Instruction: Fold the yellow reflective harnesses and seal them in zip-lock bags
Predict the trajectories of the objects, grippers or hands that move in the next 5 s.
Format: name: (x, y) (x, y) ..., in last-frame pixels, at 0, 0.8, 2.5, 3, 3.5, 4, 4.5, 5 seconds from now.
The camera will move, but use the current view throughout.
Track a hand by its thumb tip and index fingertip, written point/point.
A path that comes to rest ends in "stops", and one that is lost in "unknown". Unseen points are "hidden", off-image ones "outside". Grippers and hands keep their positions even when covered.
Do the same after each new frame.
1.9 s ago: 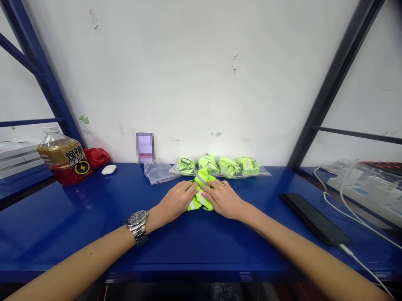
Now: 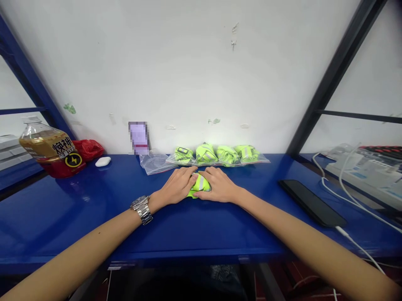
yellow reflective harness: (199, 185) (203, 179) (198, 165) (201, 164) (201, 165) (204, 164) (213, 161) (212, 163)
left hand: (195, 177)/(198, 169) (195, 189)/(201, 175) (200, 156)/(195, 149) (211, 168)/(206, 150) (209, 168)/(202, 150) (205, 172)/(202, 149) (186, 160)/(180, 155) unknown
right hand: (194, 194)/(198, 176) (196, 194)/(199, 175) (207, 161)/(198, 151) (213, 168)/(196, 164) (208, 167)/(197, 157) (204, 170)/(201, 155) (208, 168)/(214, 154) (206, 170)/(214, 155)

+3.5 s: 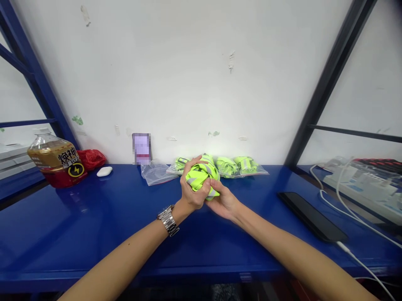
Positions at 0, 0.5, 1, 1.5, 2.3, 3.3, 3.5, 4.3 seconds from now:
yellow reflective harness: (202, 178) (204, 177) (213, 174) (213, 176) (216, 178) (208, 187) stops
clear zip-lock bag: (158, 174) (158, 174) (158, 174) (164, 176) (176, 180) (174, 191) (175, 190) (179, 188)
left hand: (210, 181)/(203, 163) (206, 185)/(203, 162) (187, 171)/(182, 166) unknown
right hand: (208, 180)/(198, 170) (205, 183)/(202, 167) (208, 180)/(215, 166) (206, 182)/(214, 167) (209, 179)/(215, 169) (202, 193)/(204, 180) (200, 193)/(204, 181) (205, 199)/(202, 183)

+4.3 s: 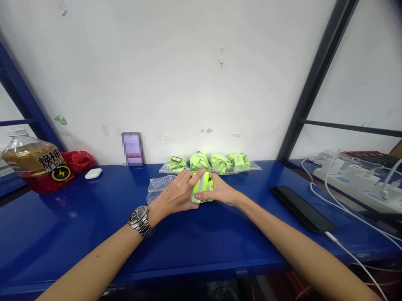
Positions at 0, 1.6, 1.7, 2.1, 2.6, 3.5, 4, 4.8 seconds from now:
yellow reflective harness: (202, 186) (190, 192) (191, 190) (194, 182) (192, 188) (190, 193) (192, 191) (187, 193)
clear zip-lock bag: (167, 189) (179, 189) (180, 188) (183, 183) (185, 188) (194, 196) (191, 193) (192, 197)
left hand: (196, 196)/(205, 172) (204, 205)/(218, 188) (204, 202)/(218, 187) (192, 193)/(192, 166) (199, 196)/(198, 170) (210, 205)/(217, 187) (201, 198)/(204, 174) (207, 204)/(214, 191)
right hand: (197, 198)/(194, 182) (191, 192)/(193, 189) (193, 188)/(195, 187) (199, 178)/(200, 171) (198, 187)/(195, 191) (205, 185)/(211, 188) (197, 190)/(209, 184) (208, 187)/(213, 189)

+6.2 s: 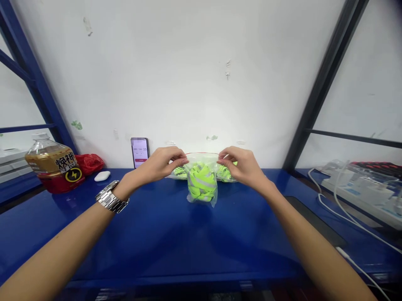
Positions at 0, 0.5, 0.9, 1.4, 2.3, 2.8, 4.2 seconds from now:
yellow reflective harness: (202, 182) (203, 184) (202, 188) stops
clear zip-lock bag: (202, 178) (203, 180) (202, 184) (202, 184) (202, 186) stops
left hand: (188, 161)/(186, 164) (189, 168)/(187, 170) (182, 165)/(187, 161) (181, 166)/(183, 156) (185, 171)/(186, 173) (184, 171)/(184, 175) (171, 178)/(181, 175)
right hand: (220, 160)/(220, 162) (219, 169)/(219, 171) (222, 167)/(220, 165) (222, 168)/(222, 172) (217, 172)/(216, 173) (220, 171)/(219, 174) (216, 175)/(217, 177)

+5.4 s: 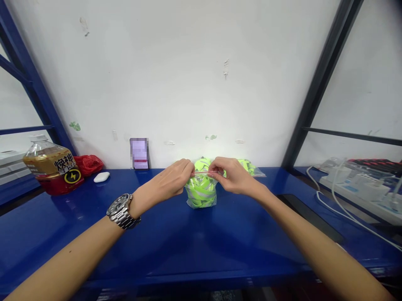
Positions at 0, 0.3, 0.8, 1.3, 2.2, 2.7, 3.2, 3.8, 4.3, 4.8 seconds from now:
left hand: (185, 174)/(191, 179) (185, 175)/(192, 179) (203, 176)/(200, 178) (188, 179)/(198, 181) (194, 172)/(195, 177) (192, 173)/(196, 176) (196, 176)/(196, 179) (198, 178)/(197, 183) stops

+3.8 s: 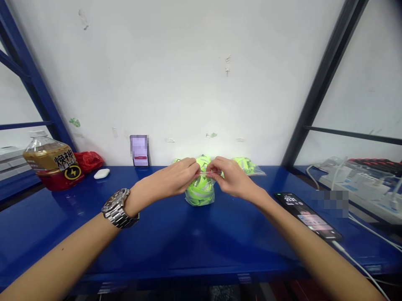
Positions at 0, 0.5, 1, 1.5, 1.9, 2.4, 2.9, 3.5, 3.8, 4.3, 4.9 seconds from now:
yellow reflective harness: (200, 190) (200, 190) (200, 191) (199, 191) (200, 191) (200, 190) (201, 190) (201, 190) (199, 193) (203, 190) (193, 203)
clear zip-lock bag: (200, 188) (200, 188) (200, 189) (199, 189) (200, 189) (200, 189) (201, 188) (201, 189) (199, 191) (203, 187) (193, 205)
left hand: (197, 175)/(196, 180) (197, 174)/(196, 181) (200, 175)/(197, 181) (201, 176)/(198, 182) (197, 176)/(197, 181) (200, 176)/(191, 177) (196, 174)/(188, 177) (194, 176)/(187, 180) (200, 178)/(198, 182) (188, 175)/(186, 180) (185, 218)/(196, 197)
right hand: (210, 174)/(209, 175) (211, 174)/(209, 176) (214, 175)/(211, 178) (209, 175)/(208, 178) (216, 175)/(212, 178) (217, 172)/(214, 177) (217, 170)/(215, 174) (222, 173)/(219, 177) (213, 176)/(211, 183) (222, 173)/(223, 177) (201, 190)/(201, 195)

